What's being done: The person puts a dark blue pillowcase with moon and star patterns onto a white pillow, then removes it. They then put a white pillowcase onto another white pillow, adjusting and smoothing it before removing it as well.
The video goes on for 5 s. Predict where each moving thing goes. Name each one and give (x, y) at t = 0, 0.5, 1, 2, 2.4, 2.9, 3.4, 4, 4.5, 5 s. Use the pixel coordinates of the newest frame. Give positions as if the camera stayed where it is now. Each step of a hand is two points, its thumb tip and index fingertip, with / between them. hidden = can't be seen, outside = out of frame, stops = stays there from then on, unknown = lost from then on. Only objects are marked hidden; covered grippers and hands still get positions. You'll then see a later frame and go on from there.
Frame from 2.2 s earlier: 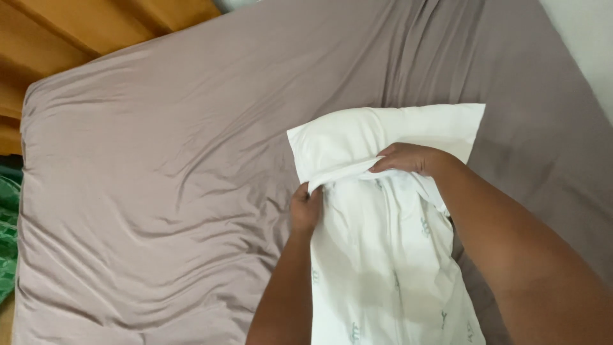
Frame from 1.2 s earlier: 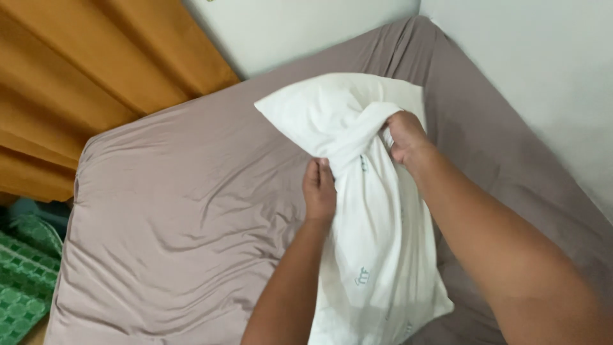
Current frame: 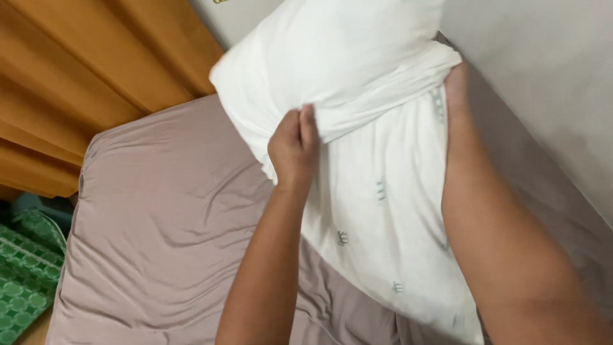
white pillow with green logo print: (383, 168) (387, 229) (385, 223) (383, 223) (363, 218) (352, 202) (358, 191) (360, 167) (334, 160) (342, 165)
plain white pillowcase: (335, 67) (373, 145) (376, 153) (356, 135) (311, 129) (306, 112) (310, 95) (297, 93) (322, 84) (317, 97)
left hand: (308, 107)/(308, 131) (355, 144)/(350, 148) (345, 190)/(341, 178) (337, 165)/(336, 164) (334, 149)/(334, 145) (307, 145)/(304, 150) (313, 94)/(320, 108) (292, 152)/(267, 134) (284, 109)/(288, 105) (303, 140)/(297, 121)
right hand: (439, 40)/(427, 34) (436, 153)/(448, 146) (367, 175)/(366, 171) (356, 153)/(349, 152) (336, 140)/(335, 133) (334, 105)/(329, 104) (332, 109)/(330, 91) (339, 55)/(340, 55) (380, 74)/(397, 46) (368, 76)/(376, 70)

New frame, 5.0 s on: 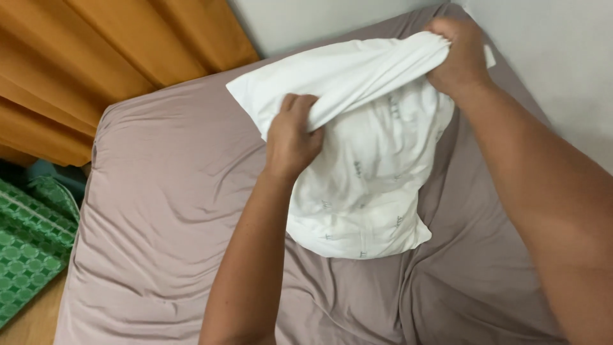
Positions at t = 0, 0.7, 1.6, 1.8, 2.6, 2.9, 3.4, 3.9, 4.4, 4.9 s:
white pillow with green logo print: (362, 163) (363, 170) (326, 59) (348, 77) (381, 196) (399, 203) (416, 237) outside stops
plain white pillowcase: (340, 77) (368, 101) outside (353, 74) (388, 250) (387, 247) (390, 254) (396, 280) (414, 284) (369, 304)
left hand: (319, 131)/(314, 106) (309, 101)/(304, 140) outside (264, 115)/(262, 114) (368, 235)/(362, 215) (360, 245)/(358, 237) (357, 286)/(350, 279) (337, 297)/(327, 293) (305, 327)/(333, 287) (282, 306)/(267, 301)
right hand: (408, 54)/(419, 46) (426, 89)/(427, 60) unknown

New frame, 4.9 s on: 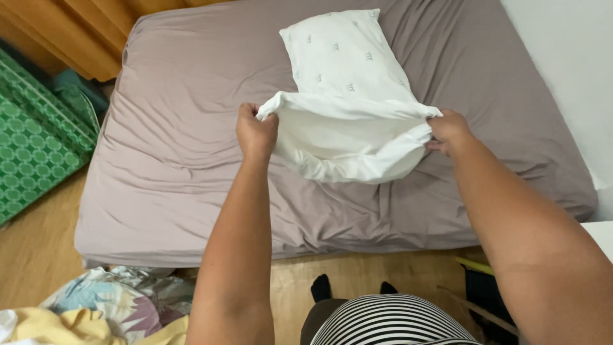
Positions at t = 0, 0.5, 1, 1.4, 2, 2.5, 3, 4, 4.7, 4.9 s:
plain white pillowcase: (347, 139) (317, 143) (346, 115) (334, 95) (359, 155) (311, 87) (367, 91) outside outside outside
left hand: (275, 115)/(263, 111) (328, 117)/(322, 96) (278, 98)/(278, 93) (225, 61)/(232, 54) (371, 148)/(357, 111) (378, 150)/(318, 81) (268, 60)/(275, 58) outside outside (288, 23)/(290, 8)
right hand: (426, 116)/(427, 117) (308, 80)/(319, 59) (388, 45)/(397, 46) (410, 51)/(427, 39) (327, 50)/(325, 35) outside outside/(473, 17) unknown

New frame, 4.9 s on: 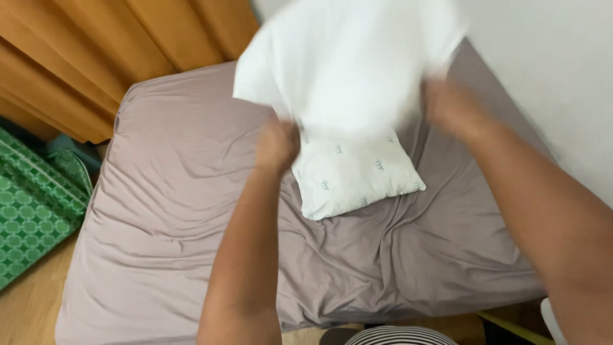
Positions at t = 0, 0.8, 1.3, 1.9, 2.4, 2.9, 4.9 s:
plain white pillowcase: (350, 62) (360, 70) (350, 132) (357, 198) (290, 227) (178, 210) outside
left hand: (284, 112)/(285, 98) (276, 135)/(275, 122) (266, 119)/(266, 125) (299, 207)/(294, 208) (316, 160)/(300, 131) (43, 122)/(54, 138) unknown
right hand: (447, 77)/(443, 72) (449, 105)/(447, 107) (456, 57)/(455, 55) (444, 179)/(446, 183) (283, 134)/(288, 126) (274, 213)/(284, 196) outside

